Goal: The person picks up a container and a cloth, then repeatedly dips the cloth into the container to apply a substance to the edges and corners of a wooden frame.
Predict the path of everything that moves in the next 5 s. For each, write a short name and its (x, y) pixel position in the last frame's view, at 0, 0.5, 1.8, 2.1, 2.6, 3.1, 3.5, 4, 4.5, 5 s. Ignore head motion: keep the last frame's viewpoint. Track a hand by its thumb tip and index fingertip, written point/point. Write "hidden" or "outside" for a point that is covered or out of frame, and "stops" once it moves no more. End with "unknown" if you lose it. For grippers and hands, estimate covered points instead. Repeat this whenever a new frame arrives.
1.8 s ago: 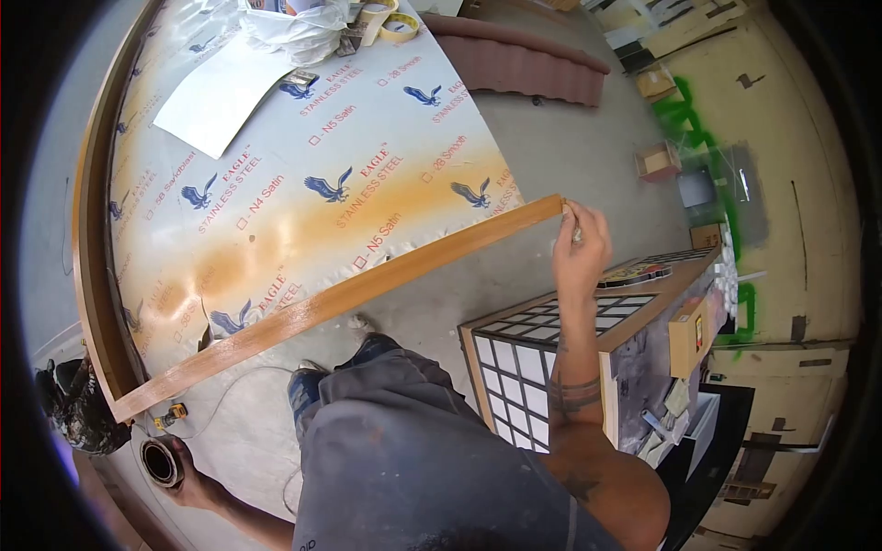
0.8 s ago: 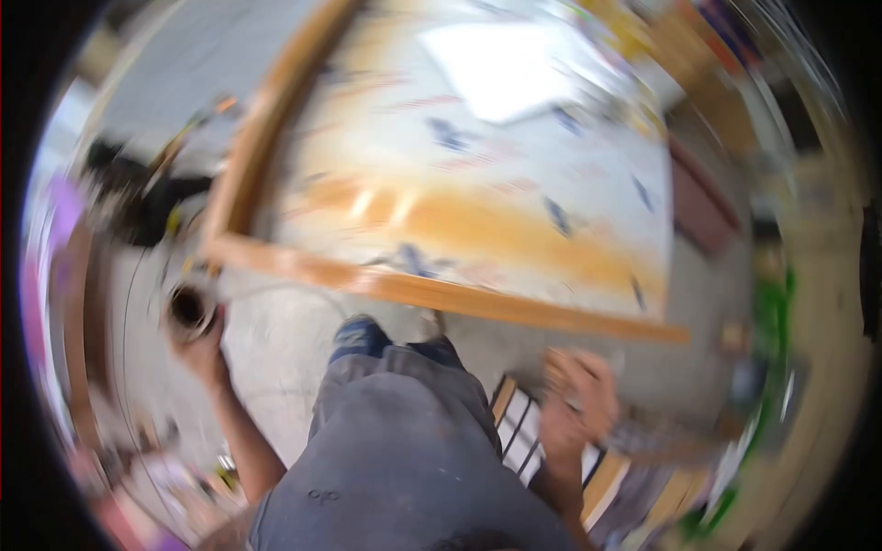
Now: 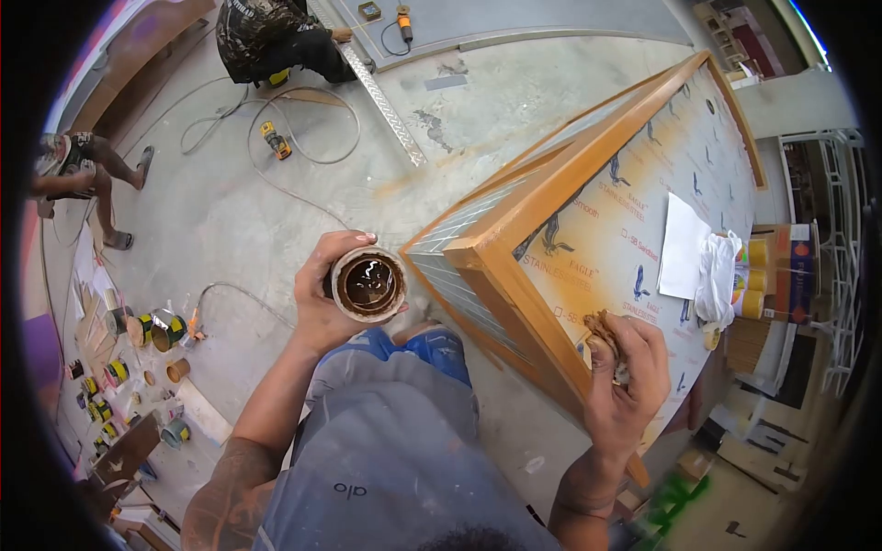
small open can of wood stain: (368, 284) (393, 200) (383, 164) (385, 166) (380, 166) (376, 162) stops
small stained cloth wad: (605, 342) (588, 284) (526, 248) (533, 244) (540, 235) (533, 238) (541, 236) (537, 232) (561, 221) (502, 234)
left hand: (402, 306)/(363, 241) (429, 230)/(398, 157) (402, 205)/(404, 127) (402, 208)/(405, 129) (398, 207)/(400, 130) (397, 198)/(397, 127) (398, 197)/(397, 128) (392, 202)/(391, 126) (393, 198)/(392, 125) (391, 194)/(389, 121)
right hand: (599, 341)/(609, 320) (586, 287)/(593, 262) (527, 269)/(530, 242) (537, 266)/(541, 238) (544, 242)/(550, 224) (543, 247)/(547, 224) (544, 245)/(551, 227) (547, 236)/(552, 217) (552, 217)/(559, 202) (513, 243)/(516, 219)

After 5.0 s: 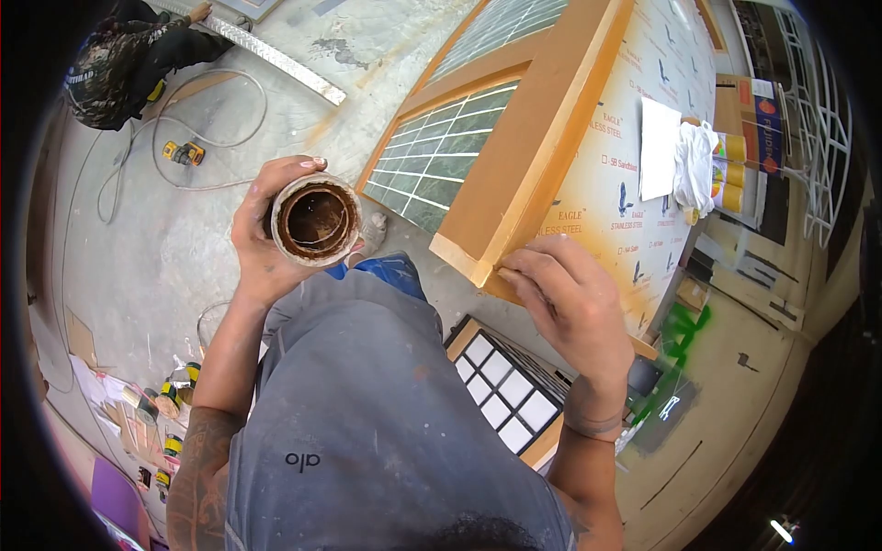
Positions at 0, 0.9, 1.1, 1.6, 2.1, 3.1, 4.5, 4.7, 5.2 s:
small open can of wood stain: (316, 220) (313, 220) (317, 220) (319, 222) (307, 231) (342, 246) (414, 213) (414, 211) (407, 207)
small stained cloth wad: (504, 274) (528, 219) (496, 271) (498, 264) (580, 177) (559, 329) (485, 264) (487, 271) (422, 244)
left hand: (357, 243)/(314, 167) (354, 244)/(312, 167) (358, 245)/(317, 167) (358, 245)/(318, 168) (347, 251)/(303, 181) (377, 274)/(348, 188) (419, 217)/(458, 183) (420, 216)/(460, 188) (420, 213)/(452, 153)
right hand: (517, 277)/(517, 259) (533, 225)/(539, 209) (512, 279)/(512, 262) (510, 272)/(512, 255) (561, 162)/(568, 152) (543, 329)/(555, 314) (446, 282)/(451, 247) (444, 283)/(447, 255) (437, 271)/(444, 241)

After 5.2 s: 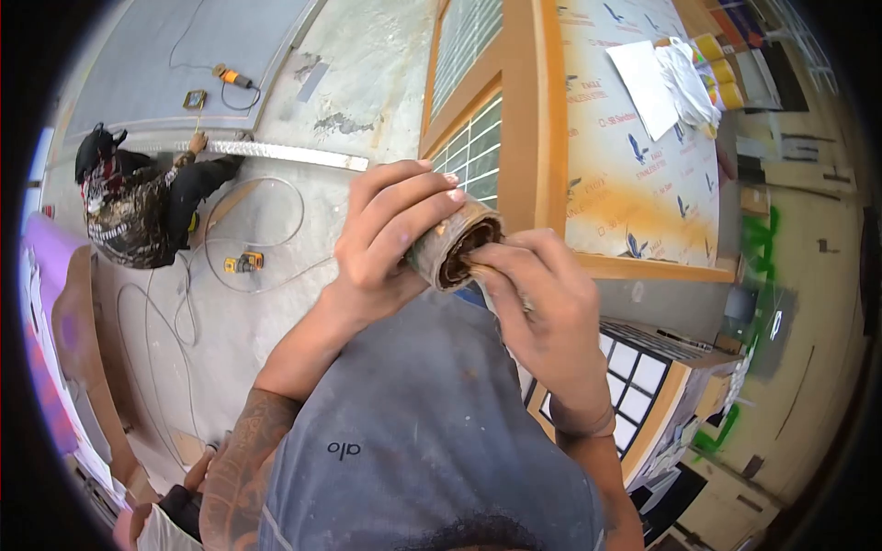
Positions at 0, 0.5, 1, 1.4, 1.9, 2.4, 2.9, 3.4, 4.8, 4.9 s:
small open can of wood stain: (452, 241) (464, 234) (461, 233) (456, 235) (456, 237) (450, 240) (437, 229) (438, 238) stops
small stained cloth wad: (473, 262) (514, 267) (523, 256) (491, 263) (483, 262) (479, 283) (567, 273) (575, 215) (574, 179) (575, 189)
left hand: (464, 240)/(463, 196) (469, 238)/(470, 191) (468, 235)/(490, 210) (462, 237)/(464, 188) (457, 238)/(461, 193) (450, 241)/(456, 197) (445, 226)/(439, 182) (446, 231)/(438, 191) stops
right hand: (491, 275)/(486, 254) (508, 271)/(510, 242) (491, 272)/(484, 244) (496, 272)/(496, 246) (496, 276)/(487, 256) (490, 288)/(475, 271) (558, 274)/(554, 257) (575, 219)/(575, 204) (573, 180)/(571, 170) (573, 190)/(568, 181)

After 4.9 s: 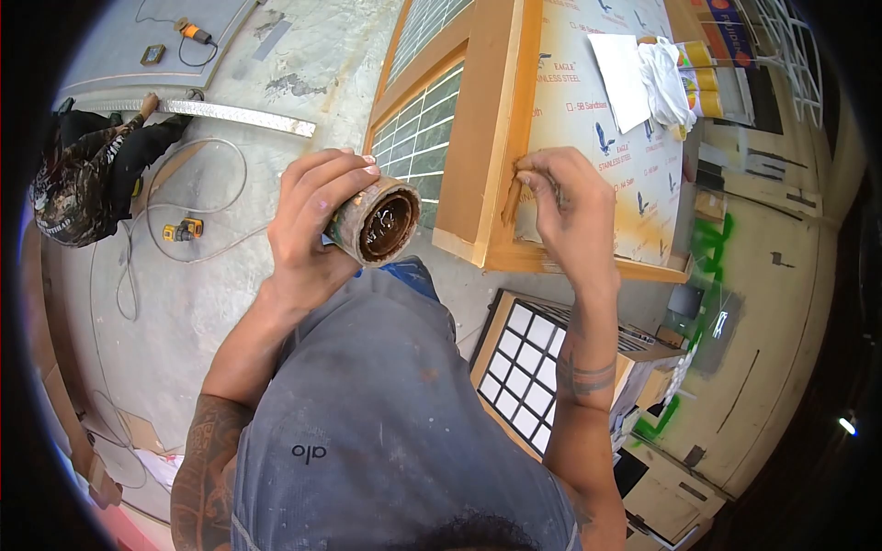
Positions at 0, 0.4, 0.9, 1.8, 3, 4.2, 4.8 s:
small open can of wood stain: (372, 220) (381, 221) (383, 225) (381, 226) (402, 232) (355, 226) (352, 224)
small stained cloth wad: (535, 175) (536, 224) (526, 160) (527, 160) (477, 289) (552, 169) (526, 170)
left hand: (381, 215)/(376, 169) (392, 216)/(386, 171) (395, 222)/(384, 173) (394, 220)/(387, 175) (414, 230)/(413, 177) (369, 228)/(349, 175) (362, 226)/(345, 173)
right hand: (532, 176)/(529, 165) (546, 233)/(538, 222) (525, 159)/(523, 145) (527, 164)/(526, 151) (472, 300)/(444, 272) (539, 170)/(542, 143) (518, 169)/(516, 146)

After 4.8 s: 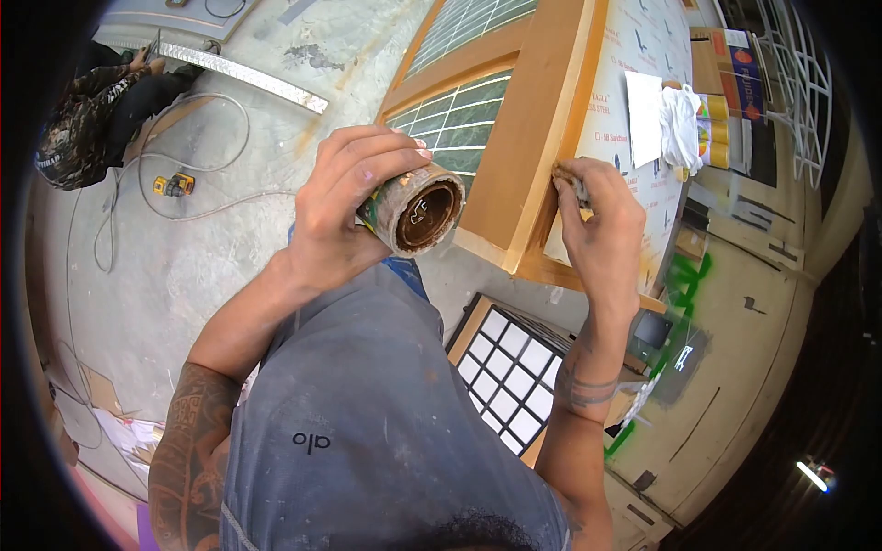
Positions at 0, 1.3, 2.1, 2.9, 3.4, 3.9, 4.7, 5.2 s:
small stained cloth wad: (573, 190) (528, 266) (573, 173) (579, 168) (576, 243) (566, 209) (583, 171) (567, 288)
right hand: (565, 187)/(569, 167) (536, 275)/(536, 251) (566, 183)/(571, 158) (574, 177)/(577, 152) (570, 243)/(572, 225) (559, 216)/(559, 197) (577, 177)/(579, 155) (560, 285)/(557, 267)

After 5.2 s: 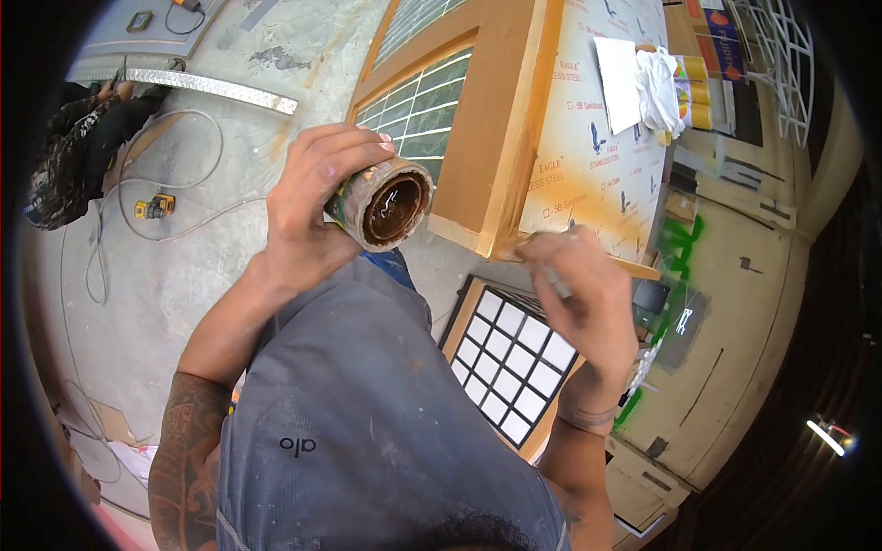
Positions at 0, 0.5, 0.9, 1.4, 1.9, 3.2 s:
small open can of wood stain: (382, 202) (384, 207) (384, 204) (374, 209) (364, 214) (360, 203)
small stained cloth wad: (544, 269) (552, 148) (527, 254) (534, 234) (575, 117) (578, 163)
right hand: (537, 266)/(531, 247) (550, 156)/(546, 134) (536, 259)/(529, 242) (533, 233)/(530, 215) (566, 121)/(566, 103) (565, 163)/(564, 141)

